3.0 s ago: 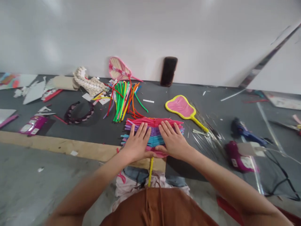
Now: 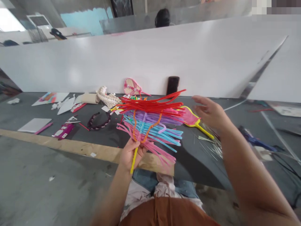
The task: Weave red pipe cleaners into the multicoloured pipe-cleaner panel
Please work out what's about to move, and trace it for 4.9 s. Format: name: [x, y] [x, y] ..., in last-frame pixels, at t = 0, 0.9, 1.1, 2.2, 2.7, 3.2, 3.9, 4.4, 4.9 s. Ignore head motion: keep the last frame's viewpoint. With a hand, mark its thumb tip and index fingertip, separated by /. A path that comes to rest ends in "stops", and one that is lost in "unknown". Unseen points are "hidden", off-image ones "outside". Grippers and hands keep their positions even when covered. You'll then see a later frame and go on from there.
multicoloured pipe-cleaner panel with yellow handle: [148, 124] [164, 141] [164, 142] [167, 139] [167, 141] stops
left hand: [142, 143]/[141, 132] [161, 168]/[163, 166] [160, 181]/[162, 184] [173, 155]/[172, 140] [174, 155]/[167, 133] [161, 145]/[154, 129] [175, 138]/[172, 127] [172, 143]/[165, 128] [172, 142]/[167, 128]
right hand: [194, 107]/[191, 98] [187, 158]/[177, 151] [186, 164]/[179, 154] [170, 151]/[161, 137] [171, 134]/[171, 126] [170, 135]/[170, 126] [170, 135]/[171, 127] [174, 138]/[177, 127] [201, 137]/[199, 126]

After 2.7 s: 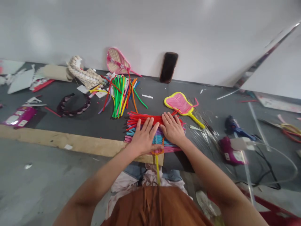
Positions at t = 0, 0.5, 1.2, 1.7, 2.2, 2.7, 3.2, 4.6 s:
left hand: [163, 146]/[157, 123] [150, 135]/[143, 118] [166, 131]/[164, 117] [163, 133]/[156, 117] [162, 132]/[157, 117] [167, 136]/[165, 120] [157, 127]/[158, 115] [154, 123]/[155, 120]
right hand: [161, 125]/[162, 115] [161, 125]/[161, 115] [161, 125]/[162, 116] [164, 128]/[168, 116] [193, 128]/[192, 116] [172, 130]/[168, 115] [167, 121]/[163, 113] [163, 125]/[158, 125]

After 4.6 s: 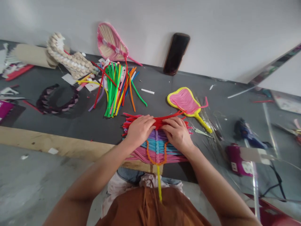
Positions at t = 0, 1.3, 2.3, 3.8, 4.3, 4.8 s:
multicoloured pipe-cleaner panel with yellow handle: [157, 139] [157, 141] [186, 95] [152, 134] [153, 147] [155, 149]
left hand: [155, 125]/[156, 121] [156, 128]/[157, 116] [160, 143]/[154, 127] [84, 117]/[75, 102] [151, 150]/[159, 135] [159, 151]/[155, 131]
right hand: [164, 128]/[159, 127] [168, 144]/[157, 132] [234, 75]/[219, 78] [168, 155]/[154, 152] [156, 174]/[150, 162] [174, 183]/[162, 176]

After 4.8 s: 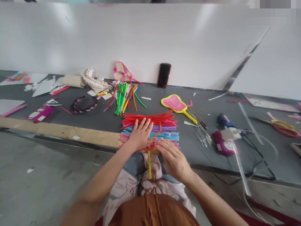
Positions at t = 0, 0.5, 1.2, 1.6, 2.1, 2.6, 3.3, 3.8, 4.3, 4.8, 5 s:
left hand: [155, 137]/[152, 123] [159, 140]/[160, 127] [163, 148]/[163, 133] [163, 148]/[163, 133] [164, 152]/[163, 132] [160, 139]/[159, 128] [150, 132]/[150, 121] [154, 132]/[148, 118] [143, 128]/[139, 117] [140, 133]/[137, 117] [140, 133]/[136, 117]
right hand: [165, 153]/[155, 145] [163, 147]/[166, 133] [169, 158]/[169, 149] [164, 154]/[171, 138] [172, 148]/[169, 137] [159, 124]/[158, 115] [144, 127]/[141, 116] [152, 128]/[155, 116] stops

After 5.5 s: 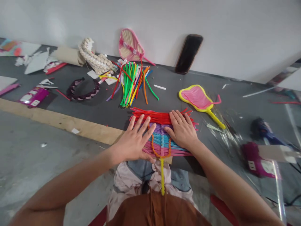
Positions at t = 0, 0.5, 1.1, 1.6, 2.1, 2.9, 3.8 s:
orange pipe cleaner: [144, 85] [144, 85] [144, 85] [144, 85] [144, 85] [144, 85] [155, 47]
left hand: [154, 163]/[155, 125] [153, 149]/[151, 122] [174, 137]/[170, 117] unknown
right hand: [164, 127]/[170, 112] [166, 125]/[171, 112] [167, 124]/[170, 111] [173, 119]/[173, 108] [161, 123]/[164, 111] [165, 120]/[164, 110] [196, 109]/[196, 99]

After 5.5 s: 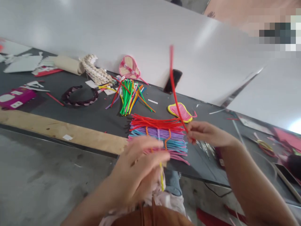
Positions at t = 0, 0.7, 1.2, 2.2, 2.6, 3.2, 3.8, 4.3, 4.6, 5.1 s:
multicoloured pipe-cleaner panel with yellow handle: [158, 136] [158, 136] [159, 136] [153, 141] [156, 142] stops
red pipe cleaner: [175, 95] [182, 146] [184, 139] [195, 134] [195, 139] [193, 142] [196, 142] [195, 139] [195, 143] [193, 143]
right hand: [186, 134]/[189, 136] [207, 154]/[208, 160] [187, 138]/[179, 132] [171, 129]/[170, 132] [169, 130]/[169, 132] [165, 130]/[166, 133] [168, 131]/[167, 132] [170, 130]/[167, 131] [167, 130]/[166, 131] [165, 131]/[165, 133]

